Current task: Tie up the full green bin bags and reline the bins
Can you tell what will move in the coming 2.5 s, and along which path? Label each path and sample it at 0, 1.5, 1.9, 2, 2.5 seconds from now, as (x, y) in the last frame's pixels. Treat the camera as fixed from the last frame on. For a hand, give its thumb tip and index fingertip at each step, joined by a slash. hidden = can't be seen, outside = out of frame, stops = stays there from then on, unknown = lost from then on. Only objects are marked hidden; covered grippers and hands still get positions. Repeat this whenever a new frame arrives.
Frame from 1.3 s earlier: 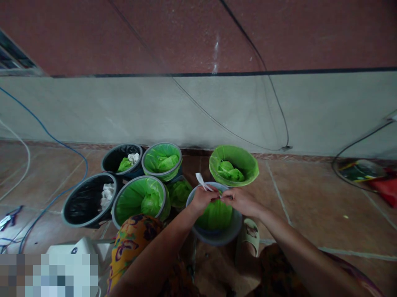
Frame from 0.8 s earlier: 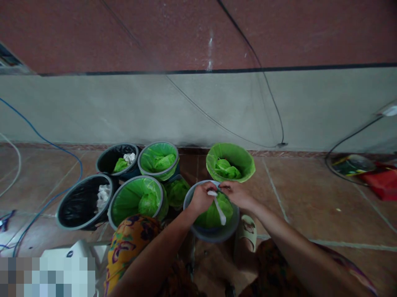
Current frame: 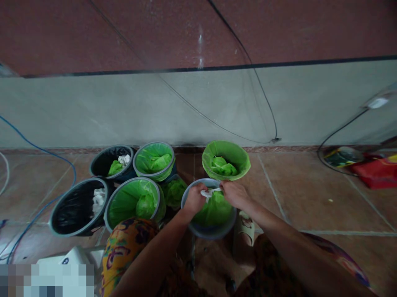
full green bin bag with white tie: (213, 209) (202, 174) (190, 139) (187, 139) (185, 160)
left hand: (207, 194)/(210, 197) (180, 160)/(178, 156) (182, 154)/(182, 153) (187, 159)/(187, 156) (181, 171)/(182, 172)
right hand: (222, 190)/(220, 192) (200, 127)/(198, 133) (178, 118)/(179, 125) (171, 127)/(174, 132) (189, 163)/(188, 156)

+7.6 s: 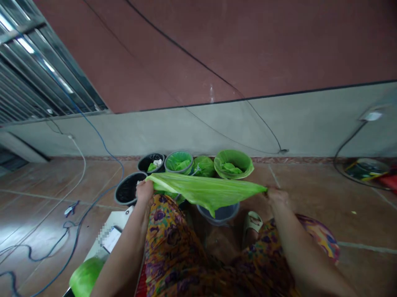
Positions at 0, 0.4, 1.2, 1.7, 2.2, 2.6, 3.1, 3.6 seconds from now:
empty green bin liner: (210, 191) (215, 209) (218, 205) (210, 212) (221, 214) (220, 225) (225, 234) (231, 213)
left hand: (153, 179)/(155, 179) (197, 199)/(201, 193) (176, 203)/(181, 193) (191, 202)/(197, 194) (180, 192)/(183, 190) (189, 192)/(191, 192) (193, 203)/(198, 200) (178, 194)/(180, 190)
right hand: (268, 186)/(266, 186) (203, 208)/(205, 188) (265, 191)/(261, 179) (212, 206)/(208, 190) (262, 191)/(255, 181) (241, 211)/(241, 189) (216, 190)/(210, 188) (232, 199)/(227, 195)

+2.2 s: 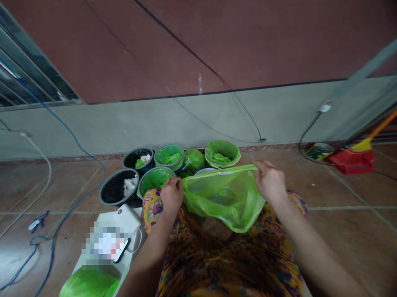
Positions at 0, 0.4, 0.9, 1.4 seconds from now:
empty green bin liner: (222, 196) (222, 206) (228, 212) (231, 193)
left hand: (179, 182)/(181, 181) (189, 181)/(191, 181) (193, 190)/(198, 187) (177, 185)/(178, 181)
right hand: (256, 170)/(249, 163) (239, 191)/(237, 171) (216, 175)/(209, 174) (232, 180)/(226, 178)

